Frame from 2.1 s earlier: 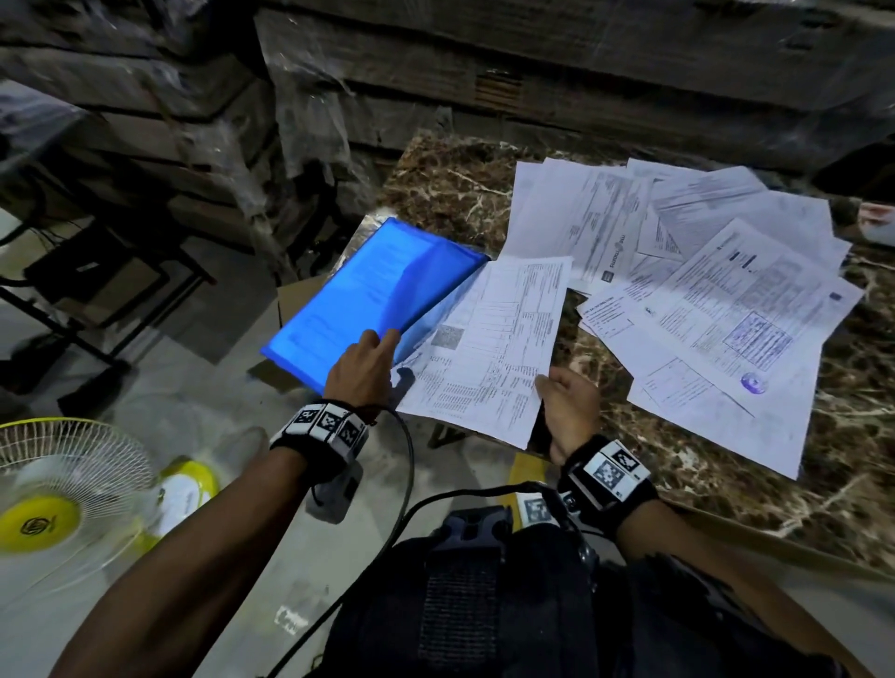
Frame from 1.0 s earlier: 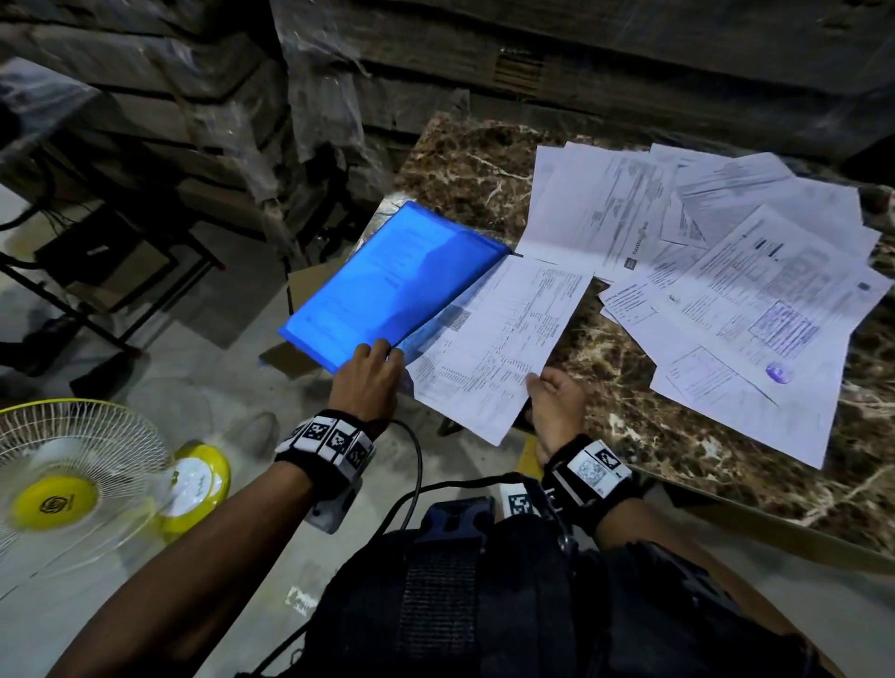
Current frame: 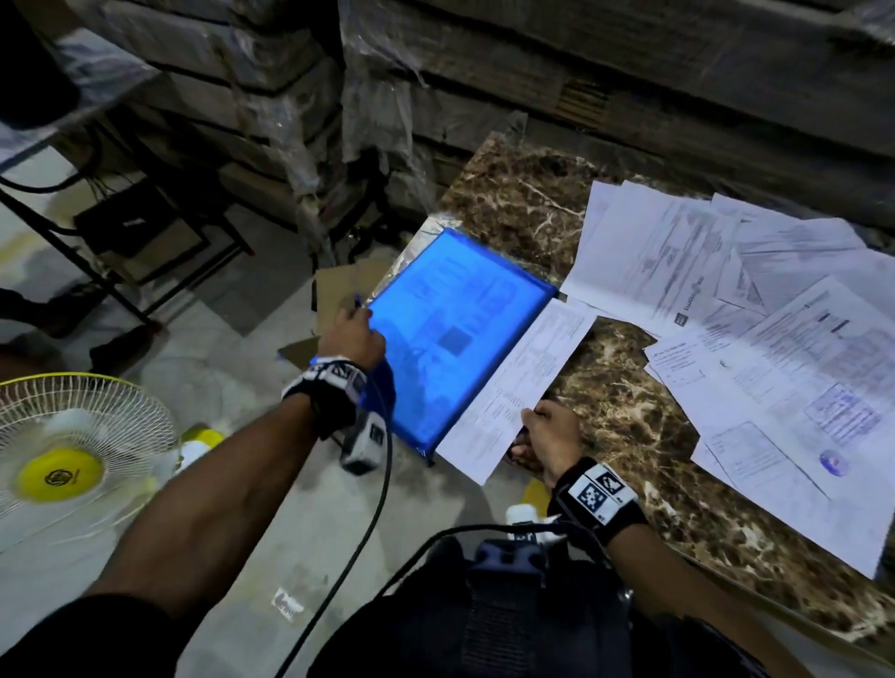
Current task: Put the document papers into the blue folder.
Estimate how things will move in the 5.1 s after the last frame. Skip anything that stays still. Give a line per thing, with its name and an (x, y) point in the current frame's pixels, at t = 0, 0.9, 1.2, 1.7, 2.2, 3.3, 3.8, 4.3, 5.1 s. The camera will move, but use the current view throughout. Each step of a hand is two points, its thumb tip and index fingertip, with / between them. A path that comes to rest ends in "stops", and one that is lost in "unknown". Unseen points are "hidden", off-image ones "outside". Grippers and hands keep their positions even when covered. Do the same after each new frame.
blue plastic folder: (450, 335) (448, 341) (448, 337) (439, 328) (435, 311) stops
printed papers with QR code: (515, 387) (533, 306) hidden hidden hidden hidden hidden hidden hidden
document with purple stamps: (818, 384) (818, 384) (818, 384) (818, 384) (818, 384) (818, 384) (815, 380) (880, 359) (728, 325)
left hand: (374, 334)/(365, 316) (361, 348)/(363, 331) (360, 349)/(364, 332) (441, 390)/(443, 356) (469, 375)/(464, 337) (700, 407)/(707, 363) (704, 407)/(714, 362) (735, 347)/(698, 311) (662, 304)/(651, 289)
right hand: (526, 415)/(514, 420) (489, 379)/(491, 375) (484, 379)/(478, 371) (513, 390)/(499, 376) (616, 439)/(615, 424) (866, 398)/outside (894, 403)/outside outside (860, 403)/outside

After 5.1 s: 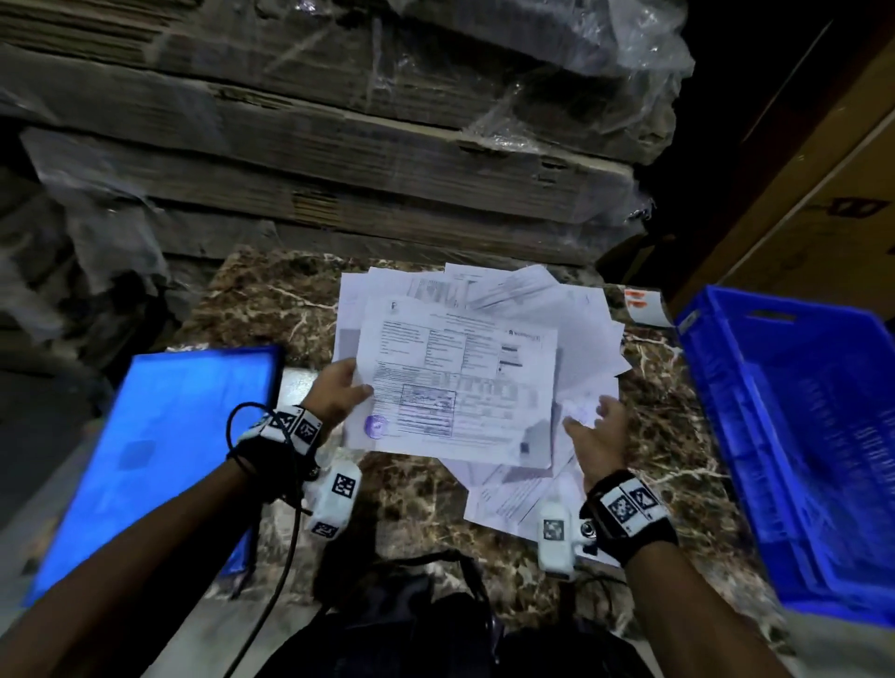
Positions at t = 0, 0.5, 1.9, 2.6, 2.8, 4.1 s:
document with purple stamps: (454, 384) (416, 443) (371, 450) (372, 443) (364, 439) (380, 449)
form with ruled table: (538, 305) (538, 305) (538, 305) (535, 333) (533, 383) (527, 441)
left hand: (382, 389)/(381, 372) (350, 401)/(359, 380) (317, 461)/(314, 452) (312, 447)/(315, 442) (302, 443)/(303, 445) (318, 449)/(320, 443)
right hand: (566, 418)/(596, 400) (481, 402)/(481, 401) (513, 384)/(528, 361) (543, 378)/(543, 384) (506, 430)/(506, 436) (549, 459)/(594, 456)

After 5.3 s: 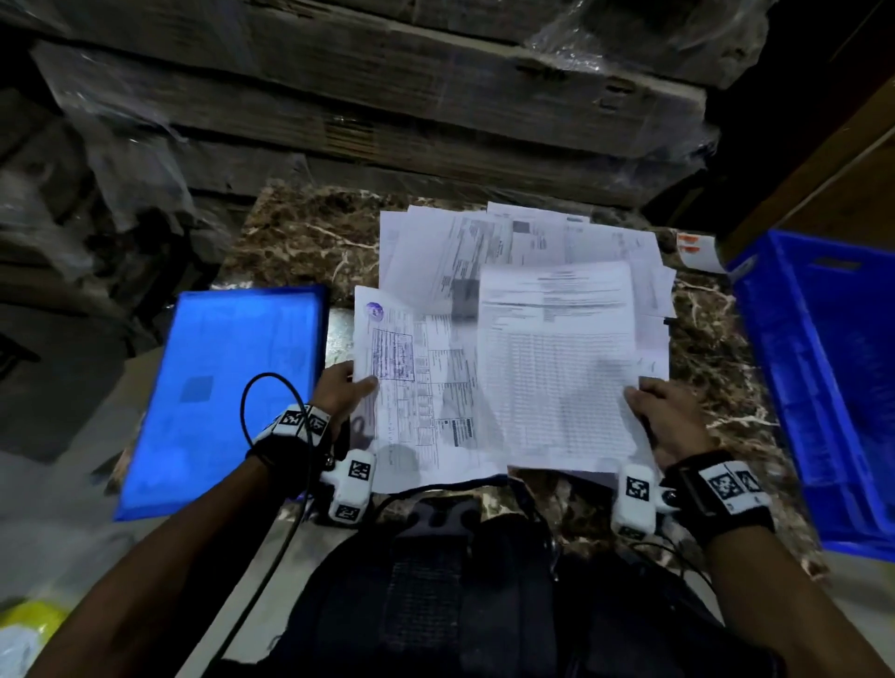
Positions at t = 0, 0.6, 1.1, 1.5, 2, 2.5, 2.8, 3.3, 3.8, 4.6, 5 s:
document with purple stamps: (422, 391) (373, 345) hidden hidden hidden hidden hidden hidden hidden hidden hidden
form with ruled table: (559, 366) (449, 401) (436, 399) (435, 386) (427, 386) (410, 391) (398, 406) (396, 446) (370, 533) (367, 566) (398, 636)
invoice with QR code and blue stamp: (581, 372) (581, 372) (581, 372) (581, 372) (581, 372) (576, 374) (589, 401) (592, 435) (491, 506) (453, 480) (453, 476)
left hand: (374, 378)/(371, 374) (389, 399)/(387, 380) (377, 401)/(385, 386) (370, 394)/(376, 378) (365, 393)/(370, 380) (355, 391)/(360, 380) (348, 396)/(357, 382) (346, 415)/(338, 384) (377, 433)/(382, 437) (371, 427)/(367, 423) (372, 411)/(353, 356)
right hand: (626, 391)/(617, 389) (515, 416)/(514, 423) (493, 415)/(491, 410) (589, 398)/(620, 406) (586, 402)/(624, 411) (606, 408)/(614, 415) (628, 453)/(619, 453) (642, 499)/(634, 490) (563, 515)/(553, 500) (541, 512)/(539, 494) (550, 466)/(548, 467)

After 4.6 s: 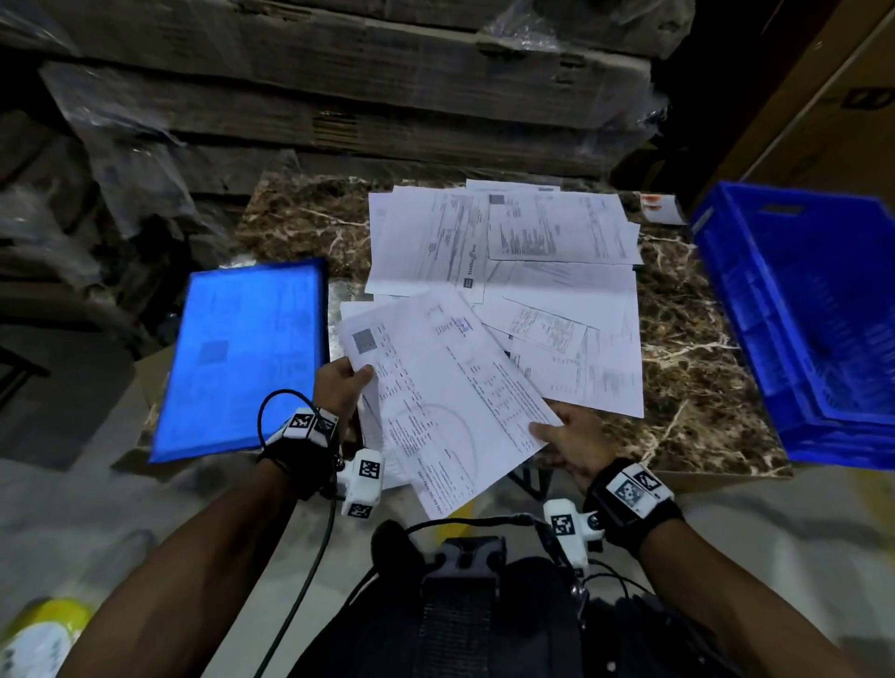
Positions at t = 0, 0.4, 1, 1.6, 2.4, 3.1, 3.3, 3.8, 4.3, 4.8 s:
form with ruled table: (378, 440) (405, 456) (405, 456) (405, 456) hidden hidden hidden hidden hidden hidden
invoice with QR code and blue stamp: (447, 396) (446, 384) (446, 350) (456, 330) (423, 384) (424, 388) (425, 348) (423, 282) (412, 298) (420, 305)
left hand: (373, 366)/(370, 366) (373, 344)/(353, 300) (401, 288)/(388, 299) (383, 306)/(388, 316) (370, 379)/(349, 375) (364, 374)/(370, 370) (354, 339)/(356, 339) (328, 307)/(329, 309) (329, 336)/(325, 331) (343, 344)/(340, 336)
right hand: (529, 426)/(526, 414) (533, 383)/(531, 383) (528, 358)/(535, 342) (499, 364)/(496, 353) (480, 373)/(490, 359) (485, 379)/(481, 381) (481, 360)/(487, 355) (489, 319)/(487, 306) (485, 335)/(476, 325) (483, 352)/(475, 340)

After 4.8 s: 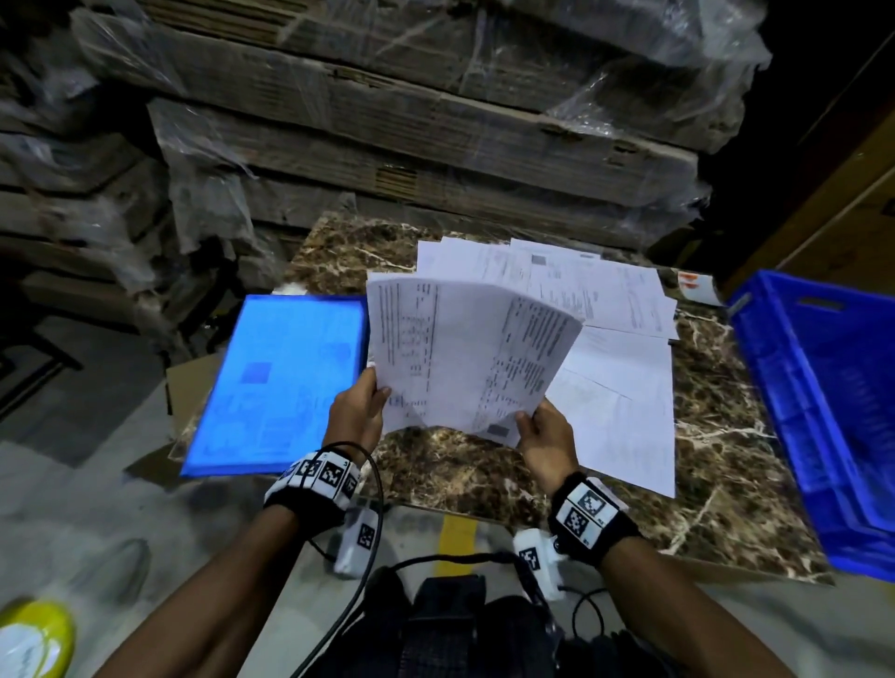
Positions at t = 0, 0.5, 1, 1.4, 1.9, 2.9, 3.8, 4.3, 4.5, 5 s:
invoice with QR code and blue stamp: (468, 356) (455, 377) (454, 375) (462, 372) (471, 377) (410, 368) (408, 368) (407, 370) (406, 372) (393, 379)
left hand: (387, 384)/(384, 375) (387, 377)/(379, 342) (363, 374)/(362, 359) (367, 387)/(339, 368) (343, 381)/(339, 357) (316, 386)/(317, 371) (337, 422)/(324, 421) (330, 425)/(323, 421) (331, 430)/(325, 427) (352, 429)/(341, 421)
right hand: (520, 410)/(513, 396) (512, 404)/(503, 394) (507, 410)/(497, 403) (515, 398)/(508, 394) (526, 398)/(518, 396) (460, 375)/(448, 372) (453, 380)/(443, 383) (449, 387)/(438, 383) (444, 391)/(433, 389) (407, 408)/(395, 401)

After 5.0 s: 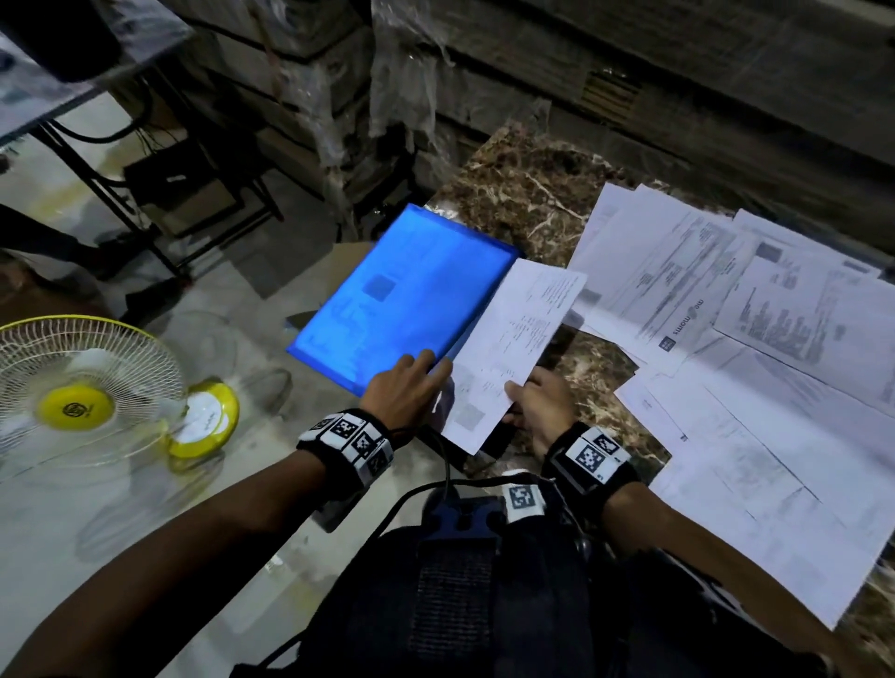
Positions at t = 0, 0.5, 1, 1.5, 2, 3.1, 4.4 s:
blue plastic folder: (406, 301) (398, 299) (399, 302) (412, 309) (417, 312) (421, 309) (403, 298)
invoice with QR code and blue stamp: (506, 350) (514, 354) (497, 351) (510, 347) (490, 340) hidden hidden
left hand: (444, 387)/(438, 373) (424, 398)/(429, 383) (423, 380)/(421, 364) (322, 348)/(302, 332) (330, 343)/(306, 333) (358, 307)/(345, 284) (527, 324)/(529, 292)
right hand: (510, 388)/(500, 374) (538, 388)/(530, 376) (513, 380)/(506, 375) (539, 386)/(536, 375) (494, 369)/(489, 361) (455, 351)/(451, 336) (678, 372)/(694, 372)

